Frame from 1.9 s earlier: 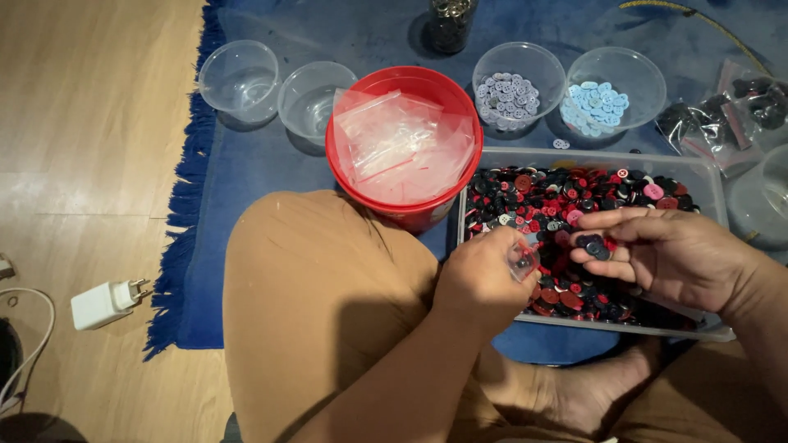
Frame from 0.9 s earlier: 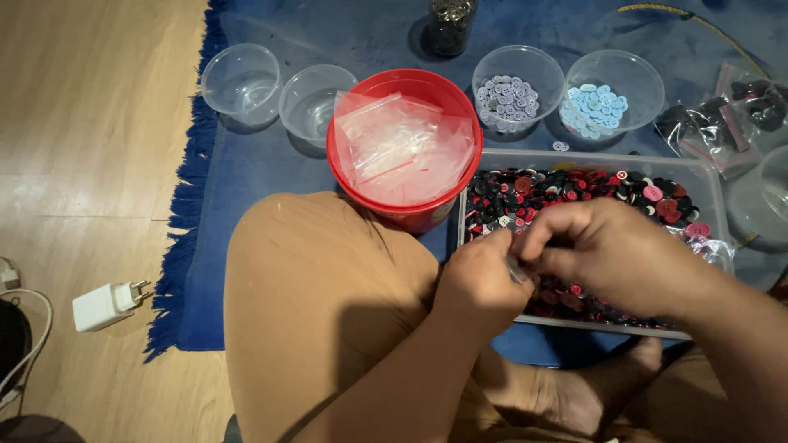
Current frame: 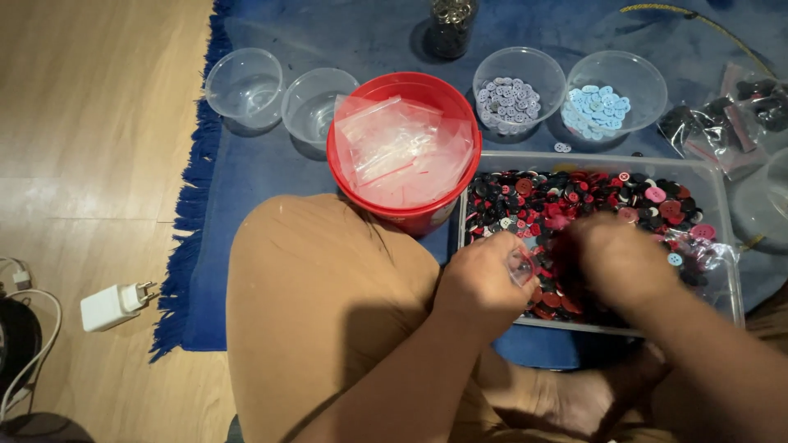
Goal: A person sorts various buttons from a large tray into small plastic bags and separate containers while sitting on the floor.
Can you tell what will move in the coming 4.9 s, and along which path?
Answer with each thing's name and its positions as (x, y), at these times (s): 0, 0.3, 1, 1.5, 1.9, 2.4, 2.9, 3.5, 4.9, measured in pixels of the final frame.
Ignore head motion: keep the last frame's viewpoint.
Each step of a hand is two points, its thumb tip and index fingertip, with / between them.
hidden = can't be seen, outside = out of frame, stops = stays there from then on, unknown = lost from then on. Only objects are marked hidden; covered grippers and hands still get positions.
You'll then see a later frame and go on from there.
small clear zip bag of black buttons: (521, 265) (523, 263) (519, 272) (521, 269) (522, 268) (524, 270) (521, 272) (524, 274) (549, 248)
left hand: (530, 281)/(520, 261) (533, 278)/(521, 261) (523, 282)/(514, 261) (532, 283)/(522, 259) (535, 285)/(524, 261) (534, 285)/(525, 261) (529, 286)/(520, 261) (534, 288)/(522, 266) (549, 262)/(535, 228)
right hand: (580, 253)/(573, 242) (559, 243)/(551, 236) (528, 272)/(516, 259) (625, 265)/(611, 236) (594, 238)/(586, 232) (601, 231)/(585, 224) (577, 242)/(561, 237) (556, 255)/(539, 253) (581, 248)/(571, 241)

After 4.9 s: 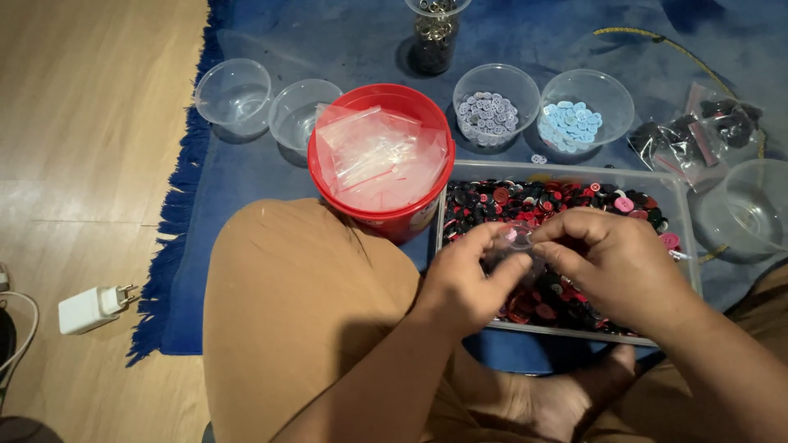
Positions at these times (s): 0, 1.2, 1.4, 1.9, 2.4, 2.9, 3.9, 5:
small clear zip bag of black buttons: (513, 252) (528, 267) (526, 269) (529, 277) (512, 278) (608, 193) (686, 38) (686, 38)
small clear zip bag: (673, 261) (673, 261) (673, 261) (673, 261) (673, 261) (673, 261) (564, 275) (538, 261)
left hand: (518, 267)/(506, 235) (519, 268)/(519, 274) (514, 269)/(515, 276) (522, 301)/(520, 288) (516, 295)/(514, 278) (508, 275)/(487, 249) (525, 299)/(501, 254) (504, 270)/(503, 269)
right hand: (550, 254)/(540, 247) (546, 265)/(541, 252) (538, 269)/(529, 273) (545, 262)/(525, 252) (534, 279)/(520, 273) (653, 192)/(634, 200) (552, 252)/(562, 232) (575, 256)/(566, 259)

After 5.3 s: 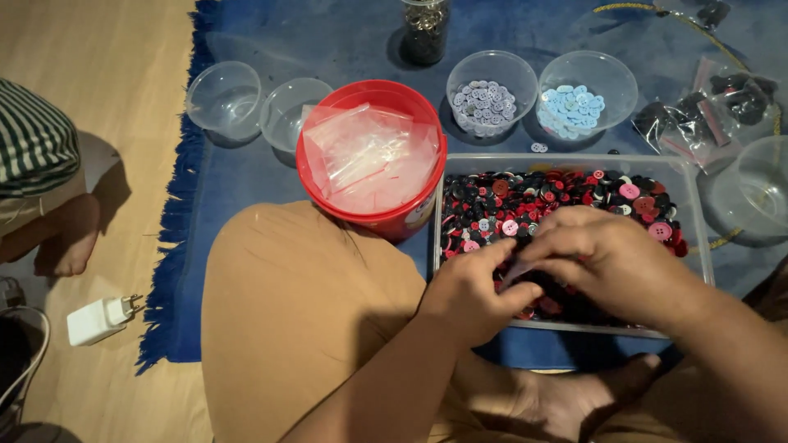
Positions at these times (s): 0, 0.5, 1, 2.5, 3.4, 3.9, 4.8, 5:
small clear zip bag: (517, 271) (505, 262) (510, 278) (467, 255) (465, 257) (471, 260) (494, 276) (488, 284)
left hand: (528, 291)/(516, 249) (509, 278)/(501, 278) (521, 296)/(519, 256) (495, 268)/(481, 245) (496, 270)/(482, 247) (500, 275)/(485, 254) (515, 297)/(500, 272) (497, 290)/(491, 277)
right hand: (546, 269)/(530, 263) (528, 279)/(525, 276) (536, 310)/(525, 298) (601, 250)/(589, 211) (596, 241)/(587, 236) (574, 237)/(567, 234) (546, 253)/(535, 255) (501, 290)/(497, 288)

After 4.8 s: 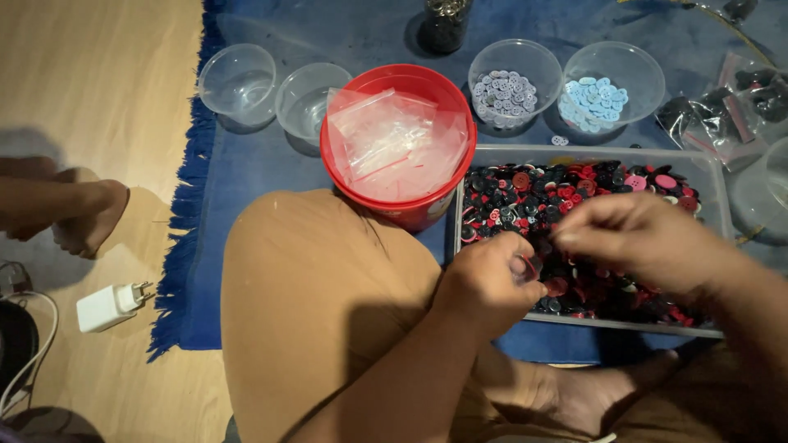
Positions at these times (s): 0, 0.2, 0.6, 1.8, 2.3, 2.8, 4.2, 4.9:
pinch of black buttons: hidden hidden hidden (523, 263) (575, 235) hidden hidden hidden
left hand: (540, 290)/(524, 265) (520, 283)/(515, 270) (529, 288)/(522, 260) stops
right hand: (571, 246)/(559, 248) (525, 283)/(520, 280) (611, 255)/(596, 238) (540, 276)/(520, 268) (597, 220)/(562, 222) (544, 280)/(533, 281) (597, 232)/(579, 225) (585, 242)/(581, 232)

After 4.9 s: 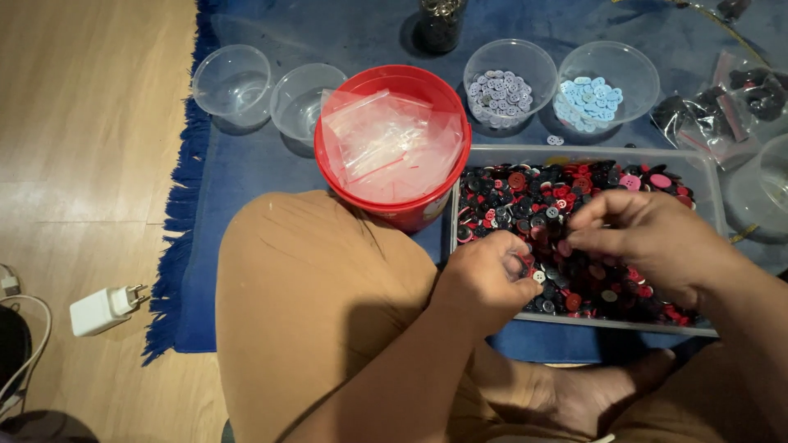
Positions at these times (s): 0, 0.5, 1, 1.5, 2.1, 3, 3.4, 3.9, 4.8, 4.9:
small clear zip bag: (517, 265) (517, 267) (517, 270) (515, 269) (517, 270) (511, 287) (518, 279) stops
pinch of black and red buttons: hidden hidden hidden (580, 241) (621, 206) hidden hidden hidden hidden hidden
left hand: (530, 289)/(523, 259) (531, 280)/(514, 269) (532, 294)/(523, 267) (527, 295)/(519, 264) (531, 296)/(523, 266) (519, 301)/(517, 277) (526, 303)/(521, 272) (525, 301)/(520, 270) (534, 304)/(526, 277) (535, 306)/(524, 279)
right hand: (581, 242)/(576, 232) (527, 279)/(510, 273) (594, 255)/(579, 226) (591, 243)/(583, 239) (640, 203)/(617, 206) (518, 297)/(514, 306) (587, 228)/(581, 215) (604, 235)/(580, 228) (541, 275)/(525, 270) (535, 287)/(523, 286)

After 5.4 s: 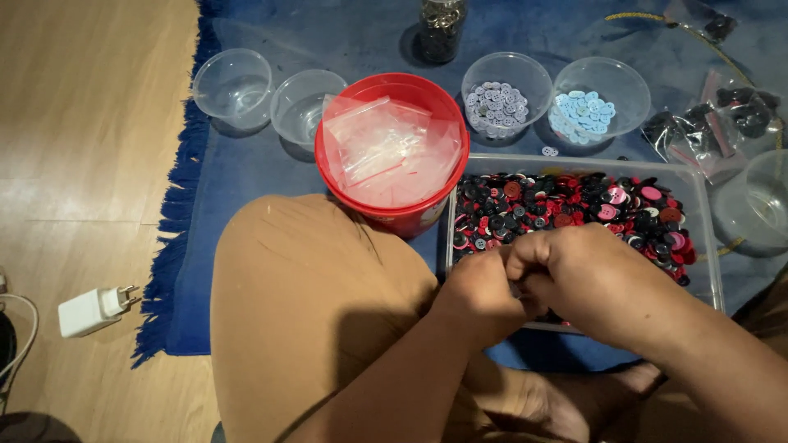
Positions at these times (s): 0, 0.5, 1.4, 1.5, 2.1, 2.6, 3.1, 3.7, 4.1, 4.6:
small clear zip bag: (516, 288) (496, 247) (511, 267) (514, 264) (516, 270) (517, 275) stops
few black and red buttons: hidden hidden hidden hidden hidden (599, 214) (604, 221) (595, 229) (589, 233) hidden
left hand: (534, 304)/(531, 281) (514, 253)/(499, 234) (526, 282)/(511, 258) (526, 282)/(512, 257) (524, 284)/(513, 269) (527, 295)/(516, 271) (529, 296)/(520, 277) stops
right hand: (539, 291)/(521, 298) (510, 247)/(503, 228) (674, 220)/(648, 210) (669, 217)/(651, 207) (564, 257)/(547, 240) (603, 226)/(595, 221) (639, 201)/(631, 215) (618, 222)/(593, 211) (613, 239)/(595, 217) (607, 239)/(592, 222)

